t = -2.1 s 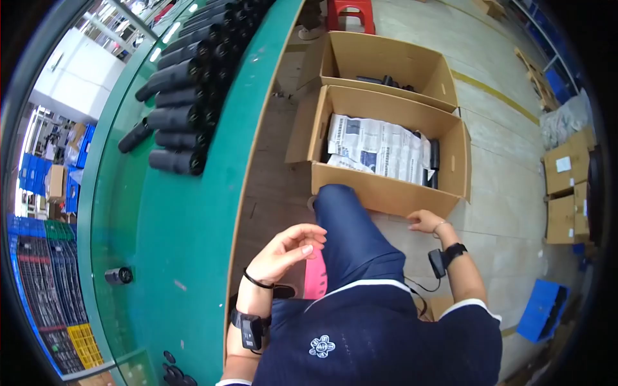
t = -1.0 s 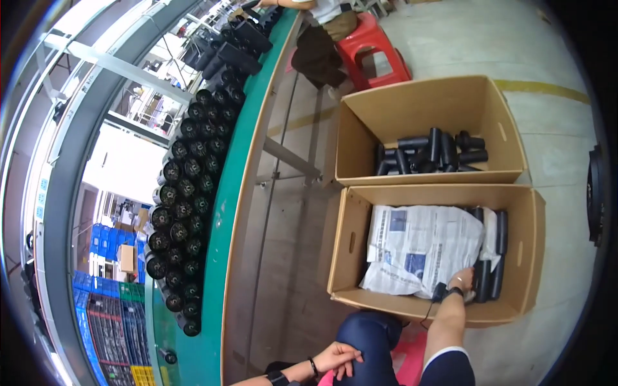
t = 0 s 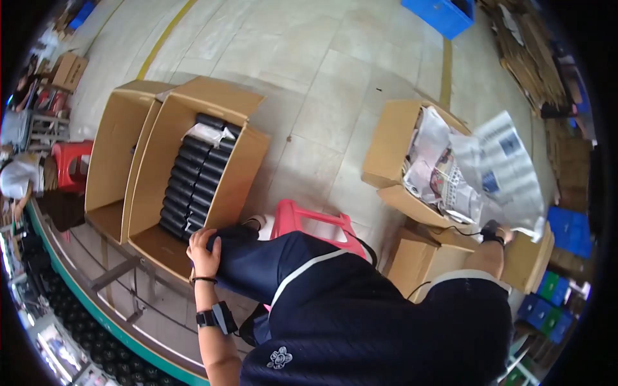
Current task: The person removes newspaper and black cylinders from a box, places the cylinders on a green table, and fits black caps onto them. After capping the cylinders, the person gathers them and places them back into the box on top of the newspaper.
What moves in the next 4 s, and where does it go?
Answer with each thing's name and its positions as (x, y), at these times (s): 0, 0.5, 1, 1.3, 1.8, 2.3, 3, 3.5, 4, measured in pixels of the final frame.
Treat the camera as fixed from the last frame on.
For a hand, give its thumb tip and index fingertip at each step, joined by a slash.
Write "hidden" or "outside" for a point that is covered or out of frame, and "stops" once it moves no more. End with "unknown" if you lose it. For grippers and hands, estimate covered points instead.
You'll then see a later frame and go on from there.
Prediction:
newspaper sheet: (502, 176) (481, 160) (456, 157) (454, 152) hidden hidden hidden hidden hidden
bunch of black cylinders: (206, 188) (206, 188) (206, 188) (206, 188) (206, 188) (227, 192) (222, 196) (217, 199) (228, 199)
left hand: (216, 236)/(210, 230) (228, 247)/(224, 243) (228, 252)/(224, 248) (228, 251)/(224, 245) (174, 247)/(176, 244) (209, 234)/(207, 242) (211, 237)/(204, 242) (204, 218)/(200, 221) (211, 227)/(205, 234)
right hand: (505, 221)/(503, 222) (447, 171)/(453, 158) (420, 147)/(433, 146) (414, 127)/(414, 122) (207, 148)/(205, 140) (250, 138)/(247, 123) (217, 167)/(219, 157) (226, 161)/(228, 149) (236, 160)/(236, 149)

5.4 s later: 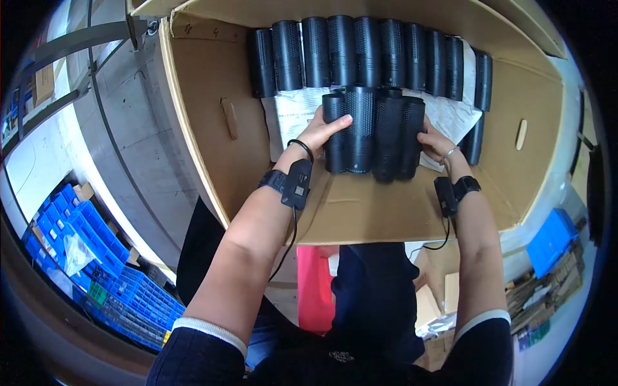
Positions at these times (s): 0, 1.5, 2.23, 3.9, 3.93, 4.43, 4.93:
bunch of black cylinders: (374, 133) (370, 142) (377, 205) outside (212, 385) (212, 379) (204, 372)
left hand: (349, 119)/(330, 104) (345, 135)/(354, 124) (317, 268)/(348, 234) outside outside/(214, 385) outside/(220, 379) outside/(223, 371)
right hand: (414, 139)/(414, 112) (409, 146)/(399, 113) (433, 210)/(409, 145) outside/(188, 382) outside/(189, 381) outside/(180, 374) outside/(153, 367)

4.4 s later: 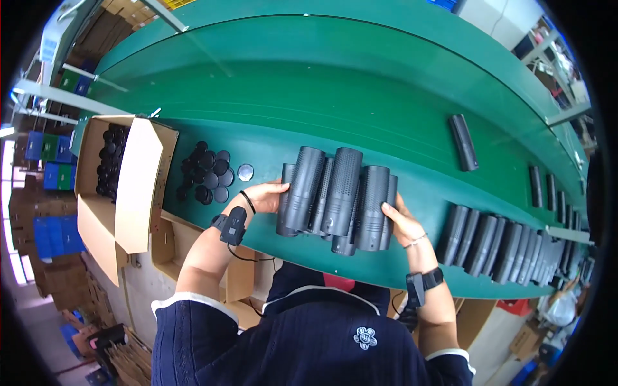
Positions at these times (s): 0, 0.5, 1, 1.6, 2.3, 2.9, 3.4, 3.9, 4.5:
black cylinder: (342, 191) (344, 219) (305, 246) (305, 246) (339, 264) (315, 294) (312, 294) (307, 303) (302, 296)
black cylinder: hidden (420, 213) (426, 213) (418, 229) stops
left hand: (287, 183)/(302, 183) (282, 176)/(278, 162) (268, 178)/(257, 165) (202, 337)/(239, 333) (249, 327)/(261, 308) (331, 281)/(342, 252) (320, 270)/(339, 239) (329, 287)/(332, 256) (324, 283)/(324, 252)
right hand: (382, 206)/(383, 187) (410, 209)/(422, 189) (430, 206)/(442, 194) (379, 170)/(407, 150) (359, 255)/(384, 211) (430, 221)/(444, 208) (346, 263)/(341, 246) (330, 283)/(330, 262) (315, 289)/(325, 260)

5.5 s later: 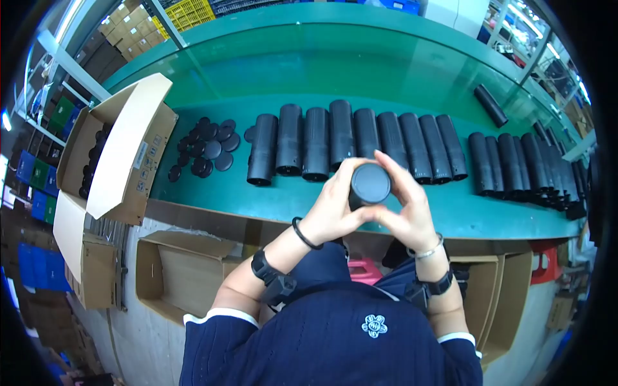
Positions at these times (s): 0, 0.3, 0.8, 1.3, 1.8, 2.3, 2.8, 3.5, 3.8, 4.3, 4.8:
black cylinder: (369, 185) (369, 196) (371, 192) (370, 200) (354, 189) (465, 87) (415, 83) (444, 89) stops
black cylinder: (452, 148) (452, 148) (452, 148) (452, 148) (452, 148) (452, 148) (452, 148) (387, 188) (370, 199) (359, 198) (359, 196)
left hand: (376, 208)/(367, 162) (378, 212)/(368, 167) (376, 214)/(370, 168) (378, 220)/(370, 175) (365, 200)/(356, 160) (348, 199)/(348, 192) (344, 203)/(345, 199) (385, 201)/(372, 150) (367, 224)/(360, 170) (358, 195)/(355, 170) (366, 206)/(355, 169)
right hand: (366, 211)/(377, 161) (372, 212)/(377, 166) (374, 215)/(379, 165) (389, 204)/(380, 174) (363, 218)/(375, 165) (463, 120)/(477, 93) (417, 87)/(420, 71) (385, 219)/(402, 156) (381, 182)/(369, 164) (362, 181)/(357, 179) (370, 198)/(362, 177)

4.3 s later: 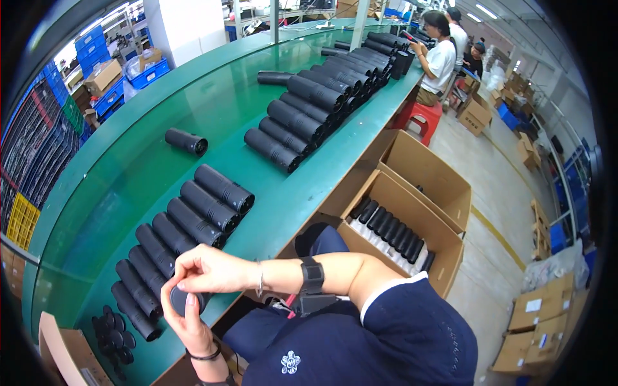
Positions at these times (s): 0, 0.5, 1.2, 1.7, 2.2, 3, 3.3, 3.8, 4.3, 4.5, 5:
black cylinder: (189, 298) (186, 298) (181, 280) (203, 279) (181, 298) (183, 309) (185, 315) (166, 318) (161, 310) (164, 313) (159, 164)
left hand: (189, 295)/(176, 278) (200, 297)/(175, 277) (202, 293)/(183, 268) (222, 290)/(184, 262) (184, 317)/(161, 281) (173, 327)/(152, 291) (162, 333)/(154, 299) (178, 328)/(150, 291) (178, 311)/(153, 287) (186, 317)/(149, 291) (190, 304)/(182, 296)
right hand: (178, 287)/(176, 288) (190, 294)/(177, 283) (188, 281)/(180, 271) (202, 256)/(191, 254) (222, 305)/(191, 274) (223, 309)/(198, 283) (229, 311)/(200, 290) (183, 301)/(163, 285) (169, 302)/(155, 289) (182, 301)/(161, 275) (169, 175)/(163, 148)

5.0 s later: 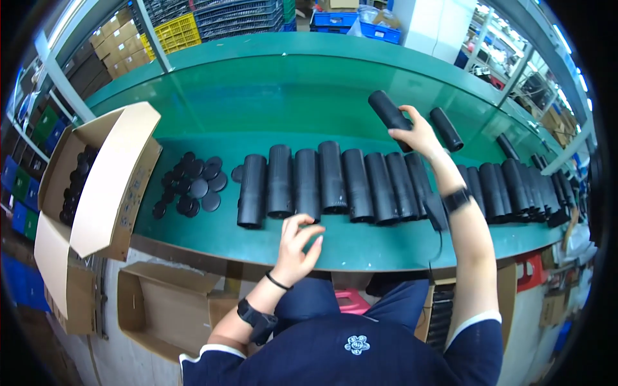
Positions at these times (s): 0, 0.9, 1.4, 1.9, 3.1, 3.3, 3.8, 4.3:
black cylinder: (420, 183) (435, 205) (442, 240) (448, 226) (342, 104) stops
black cylinder: (403, 186) (403, 186) (403, 186) (403, 186) (403, 186) (405, 187) (426, 210) (441, 238)
left hand: (318, 239)/(319, 228) (402, 236)/(403, 214) (441, 243)/(450, 212) (456, 238)/(457, 214) (356, 175)/(356, 172) (376, 187)/(377, 186) (421, 215)/(413, 183) (439, 255)/(437, 215)
right hand: (391, 133)/(400, 110) (434, 218)/(447, 176) (467, 227)/(457, 209) (464, 229)/(462, 210) (335, 117)/(339, 98) (402, 170)/(409, 163) (432, 217)/(428, 179) (448, 234)/(440, 215)

